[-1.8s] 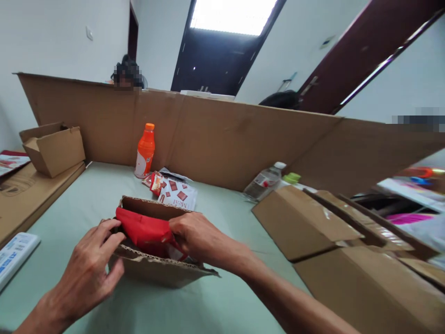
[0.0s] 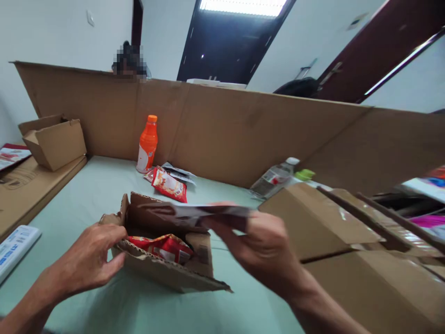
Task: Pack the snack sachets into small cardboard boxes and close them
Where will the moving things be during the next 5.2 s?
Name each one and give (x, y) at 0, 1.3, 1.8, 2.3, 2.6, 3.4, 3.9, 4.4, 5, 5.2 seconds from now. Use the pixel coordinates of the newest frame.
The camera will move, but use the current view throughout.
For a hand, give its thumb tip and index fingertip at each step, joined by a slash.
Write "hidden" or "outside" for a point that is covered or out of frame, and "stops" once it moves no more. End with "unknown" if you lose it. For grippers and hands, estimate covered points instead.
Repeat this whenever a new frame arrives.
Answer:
small taped cardboard box: (165, 245) hidden (168, 248) (166, 249) (165, 251) (167, 249) (164, 248) (164, 256) (166, 265) (167, 264)
white sachet with red squares: (195, 216) (158, 235) (158, 235) hidden hidden hidden hidden hidden hidden hidden
grey-backed white sachet: (179, 171) (181, 164) (169, 189) (148, 234) (153, 234) (168, 234) stops
right hand: (206, 215)/(199, 223) (187, 163)/(188, 163) unknown

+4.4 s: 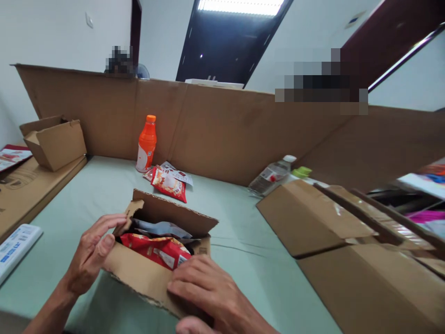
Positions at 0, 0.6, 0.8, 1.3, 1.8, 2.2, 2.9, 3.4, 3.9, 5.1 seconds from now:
small taped cardboard box: (161, 250) (164, 259) (165, 259) (163, 257) (164, 248) (158, 247) (158, 242) (152, 239) (150, 238) (204, 274)
left hand: (114, 235)/(129, 225) (131, 244)/(137, 229) (129, 241)/(135, 226) (118, 260)/(131, 238) (132, 224)/(136, 213) (130, 224)/(136, 214) (136, 223)/(135, 212) (133, 222)/(134, 212) (132, 221)/(133, 210) (159, 250)/(163, 225)
right hand: (178, 329)/(169, 300) (188, 230)/(183, 218) (186, 251)/(177, 235) (189, 251)/(176, 237) (204, 247)/(191, 226) (184, 251)/(177, 236) (179, 244)/(170, 235) (159, 281)/(158, 225) (160, 282)/(154, 225) (235, 329)/(213, 260)

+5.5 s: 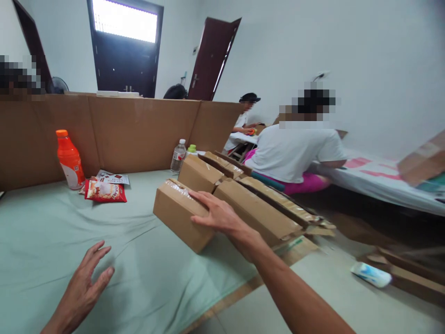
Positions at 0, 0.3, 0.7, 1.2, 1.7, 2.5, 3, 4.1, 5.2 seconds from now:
small taped cardboard box: (184, 215) (186, 191) (186, 188) (186, 191) stops
red and cream snack sachet: (105, 191) (105, 191) (105, 191) (105, 191) (105, 196) (97, 214) (99, 214) (93, 212) (86, 212)
left hand: (108, 266)/(111, 249) (112, 267)/(114, 257) (114, 272)/(117, 264) (116, 283)/(121, 270) (119, 299)/(125, 277) (57, 286)/(61, 265) outside (22, 308)/(39, 302) (32, 328)/outside
right hand: (193, 216)/(187, 193) (189, 189)/(188, 174) (185, 185)/(187, 172) (149, 201)/(146, 193) (117, 207)/(117, 201) (115, 219)/(115, 213) (118, 219)/(117, 213) (113, 213)/(115, 211) (118, 247)/(121, 259)

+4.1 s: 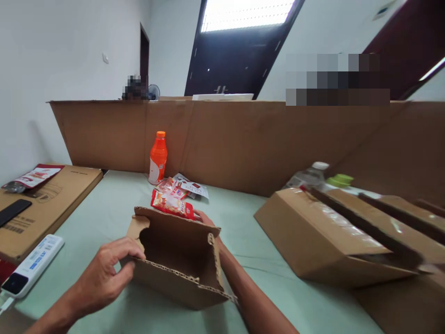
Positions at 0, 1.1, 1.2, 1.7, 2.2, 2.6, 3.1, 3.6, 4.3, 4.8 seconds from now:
small cardboard box with notched flaps: (177, 258) (182, 265) (183, 267) (188, 268) (187, 267) (178, 260) (174, 257) (175, 258) stops
left hand: (130, 257)/(143, 263) (136, 278)/(142, 290) (135, 281)/(143, 290) (132, 282)/(162, 277) (147, 264)/(149, 272) (132, 235)/(133, 243) (133, 234)/(133, 237) (144, 262)/(138, 246) (140, 262)/(137, 247) (139, 258)/(140, 246)
right hand: (190, 214)/(190, 212) (214, 258)/(213, 272) (221, 263)/(216, 274) (227, 278)/(220, 284) (250, 288)/(230, 292) (264, 297)/(240, 290) (230, 290)/(220, 263) (252, 294)/(236, 273) (242, 237)/(235, 235) (180, 204)/(181, 199)

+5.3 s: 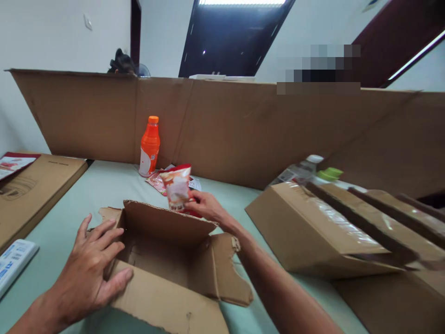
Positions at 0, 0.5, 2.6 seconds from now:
red and cream snack sachet: (163, 212) (159, 248) (162, 269)
white printed sachet: (194, 184) (194, 184) (205, 240)
left hand: (125, 267)/(125, 254) (124, 261)/(123, 237) (138, 265)/(137, 206)

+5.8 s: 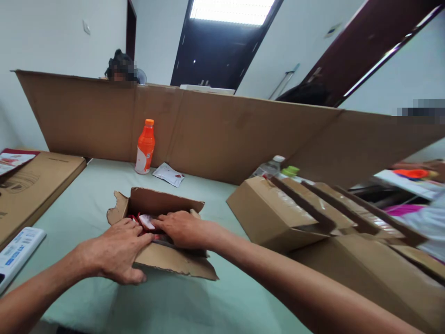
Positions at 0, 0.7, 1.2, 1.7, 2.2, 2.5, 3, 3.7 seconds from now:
small cardboard box with notched flaps: (163, 232) (162, 230) (163, 233) (165, 231) (164, 233) (208, 254) (354, 297) (345, 287)
pink and red snack sachet: (147, 223) (161, 224) (161, 224) hidden hidden hidden hidden hidden
left hand: (143, 277)/(155, 243) (129, 251)/(136, 226) (131, 226)/(131, 199) (136, 223)/(144, 213) (135, 224)/(143, 214) (163, 231)/(160, 208) (166, 249)/(170, 238) (166, 253)/(172, 241)
right hand: (164, 232)/(153, 228) (200, 242)/(186, 238) (200, 210)/(187, 201) (195, 243)/(183, 223) (185, 258)/(176, 229) (237, 289)/(232, 254) (382, 331)/(410, 313) (219, 257)/(217, 238)

